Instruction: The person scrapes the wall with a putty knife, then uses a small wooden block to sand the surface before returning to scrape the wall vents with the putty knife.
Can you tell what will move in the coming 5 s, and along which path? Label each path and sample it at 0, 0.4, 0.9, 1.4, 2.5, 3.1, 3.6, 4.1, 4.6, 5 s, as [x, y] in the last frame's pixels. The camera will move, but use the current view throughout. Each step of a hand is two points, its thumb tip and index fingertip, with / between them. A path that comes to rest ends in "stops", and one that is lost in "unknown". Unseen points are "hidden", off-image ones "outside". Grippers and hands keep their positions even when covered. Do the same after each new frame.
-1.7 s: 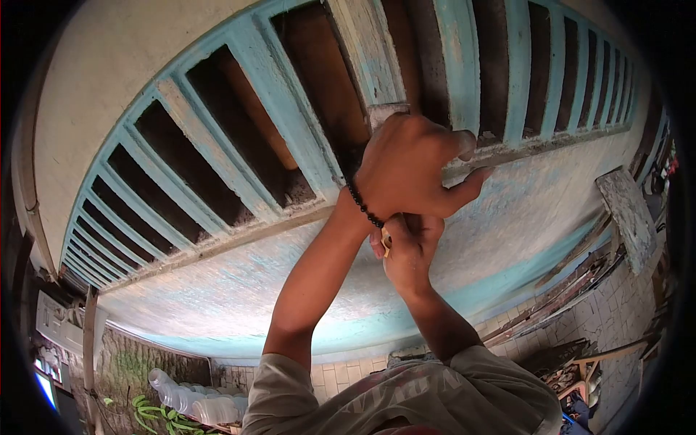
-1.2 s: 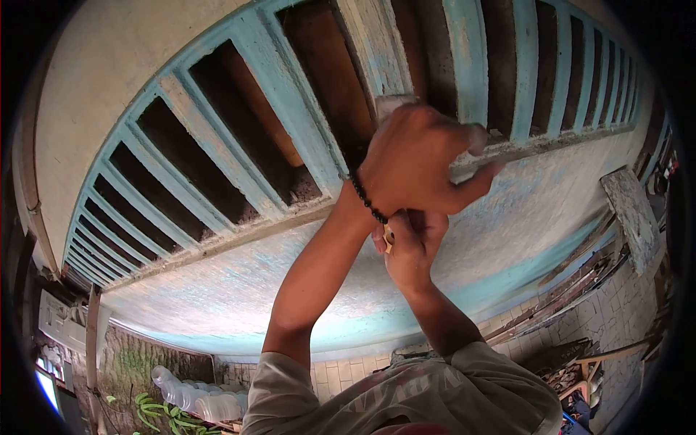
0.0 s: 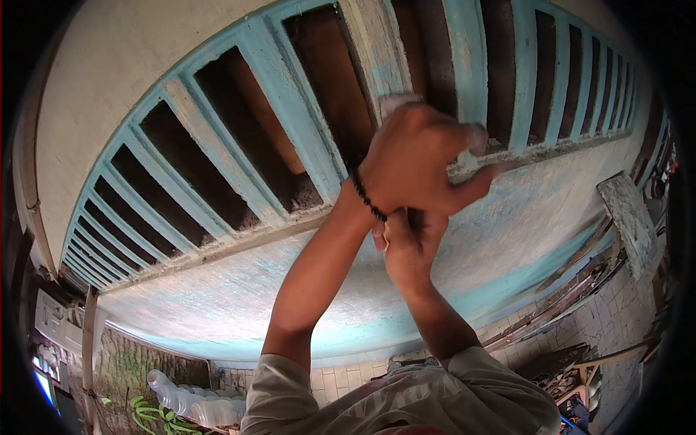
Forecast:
putty knife with yellow handle: [386, 232] [390, 221] [394, 223] [397, 225] [400, 233] [401, 197] [371, 227] [368, 222] [371, 221] [365, 216]
left hand: [482, 173]/[466, 156] [484, 156]/[468, 140] [489, 154]/[470, 137] [493, 163]/[471, 146] [494, 168]/[474, 155] [483, 150]/[461, 133] [468, 175]/[447, 147] [471, 174]/[449, 146] [476, 171]/[451, 144] [482, 151]/[445, 130]
right hand: [385, 210]/[387, 207] [388, 200]/[386, 194] [391, 193]/[391, 196] [394, 198]/[395, 195] [395, 207]/[396, 209] [389, 190]/[384, 199] [379, 191]/[376, 202] [374, 194]/[373, 196] [377, 190]/[377, 190] [369, 183]/[377, 176]

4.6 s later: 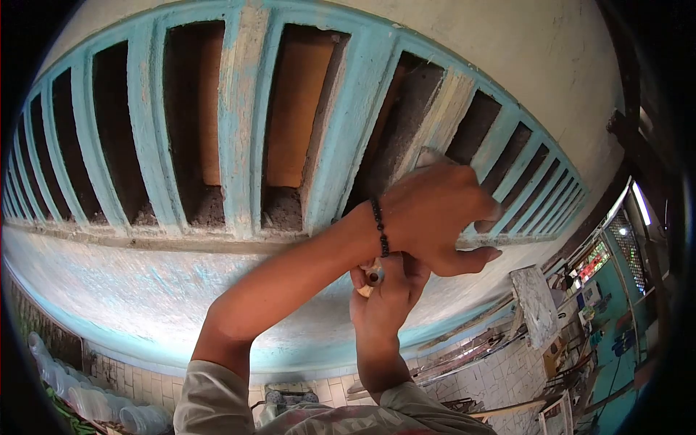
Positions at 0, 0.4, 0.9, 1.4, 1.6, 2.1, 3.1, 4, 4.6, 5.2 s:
putty knife with yellow handle: [374, 270] [380, 265] [378, 267] [390, 261] [387, 268] [391, 255] [435, 342] [482, 299] [486, 234] [291, 258]
left hand: [482, 256]/[465, 229] [500, 247]/[476, 221] [499, 244]/[474, 225] [511, 237]/[485, 215] [502, 244]/[477, 221] [512, 232]/[481, 206] [414, 292]/[428, 242] [263, 368]/[262, 362] [253, 383]/[253, 378] [264, 376]/[264, 373]
right hand: [387, 243]/[389, 243] [393, 237]/[403, 233] [391, 237]/[399, 235] [402, 231]/[412, 224] [399, 236]/[412, 229] [399, 227]/[416, 217] [429, 360]/[433, 351] [492, 304]/[507, 291] [477, 242]/[488, 229] [314, 279]/[315, 259]

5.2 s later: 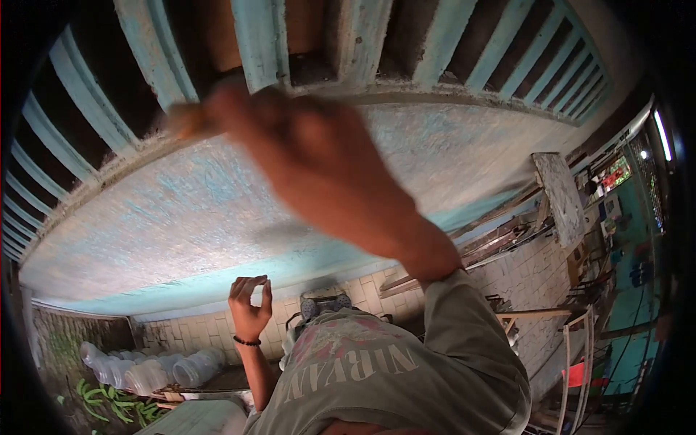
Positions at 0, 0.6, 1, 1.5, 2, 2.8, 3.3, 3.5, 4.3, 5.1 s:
putty knife with yellow handle: [201, 117] [361, 75] [391, 79] [351, 80] [341, 94] [292, 86] [276, 62] [243, 71] [181, 100] [121, 131]
left hand: [265, 284]/[265, 280] [268, 291]/[268, 284] [246, 258]/[237, 237] [254, 260]/[248, 245] [260, 267]/[257, 254] [258, 273]/[255, 262] [259, 275]/[257, 265] [254, 276]/[252, 267] [242, 280]/[238, 273] [230, 290]/[227, 281]
right hand: [243, 137]/[228, 109] [320, 99]/[309, 85] [382, 91]/[382, 69] [350, 91]/[345, 65] [327, 108]/[331, 79] [277, 112]/[287, 59] [254, 94]/[258, 52] [229, 103]/[228, 62] [166, 124]/[168, 63] [112, 156]/[113, 108]

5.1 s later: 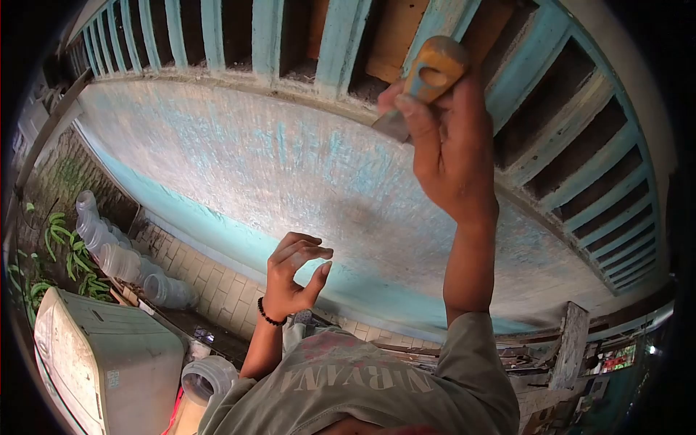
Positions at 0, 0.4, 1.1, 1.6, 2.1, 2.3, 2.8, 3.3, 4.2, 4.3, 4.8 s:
putty knife with yellow handle: [416, 94] [396, 75] [525, 246] [505, 225] [499, 221] [497, 222] [502, 215] [496, 219] [510, 210] [501, 216] [500, 212]
left hand: [326, 263]/[329, 255] [328, 265]/[331, 256] [398, 295]/[413, 272] [505, 222]/[500, 229] [504, 205]/[513, 214] [504, 201]/[514, 212] [496, 195]/[507, 211] [494, 199]/[502, 214] [505, 191]/[511, 211] [499, 196]/[505, 213] [501, 194]/[502, 218]
right hand: [394, 99]/[418, 70] [384, 90]/[400, 64] [530, 272]/[543, 270] [496, 245]/[502, 253] [494, 226]/[509, 223] [492, 223]/[502, 228] [500, 211]/[500, 226] [495, 213]/[496, 227] [507, 206]/[508, 223] [501, 211]/[501, 226] [498, 208]/[500, 222]

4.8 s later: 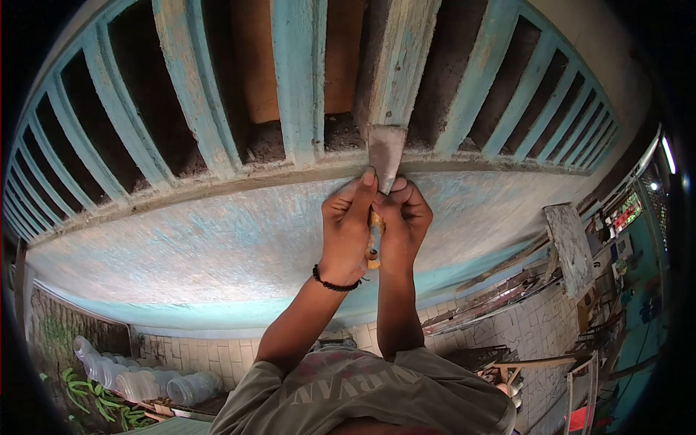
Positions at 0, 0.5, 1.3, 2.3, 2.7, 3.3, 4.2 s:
putty knife with yellow handle: [381, 196] [379, 213] [377, 205] [374, 213] [377, 216] [381, 214] [377, 207]
left hand: [369, 178]/[385, 201] [371, 191]/[389, 208] [362, 187]/[378, 206] [362, 195]/[374, 212] [368, 193]/[385, 208] [371, 191]/[388, 211] [366, 189]/[378, 211]
right hand: [378, 192]/[387, 206] [376, 208]/[386, 221] [373, 203]/[382, 220] [369, 211]/[378, 227] [372, 212]/[381, 228] [377, 209]/[385, 227] [371, 207]/[382, 219]

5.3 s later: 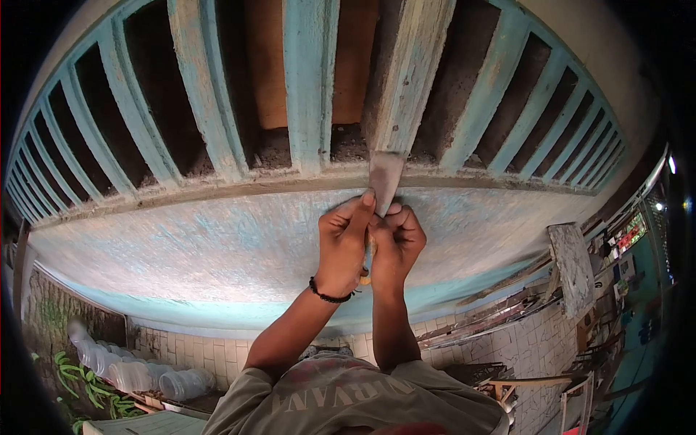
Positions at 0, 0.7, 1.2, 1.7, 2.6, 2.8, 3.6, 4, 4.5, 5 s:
putty knife with yellow handle: [377, 217] [387, 206] [385, 212] [388, 203] [393, 214] [393, 216] [403, 215] [400, 217] [403, 212] [394, 225]
left hand: [369, 197]/[380, 223] [378, 185]/[392, 209] [376, 187]/[386, 214] [377, 181]/[389, 212] [389, 201]/[394, 208] [389, 201]/[394, 213] [398, 200]/[403, 213] [393, 203]/[399, 213] [397, 200]/[403, 212] [390, 208]/[398, 222]
right hand: [376, 214]/[383, 227] [382, 202]/[391, 219] [382, 206]/[390, 218] [384, 201]/[391, 214] [396, 212]/[392, 227] [395, 212]/[395, 231] [402, 208]/[407, 230] [398, 212]/[403, 234] [403, 207]/[409, 229] [396, 220]/[400, 240]

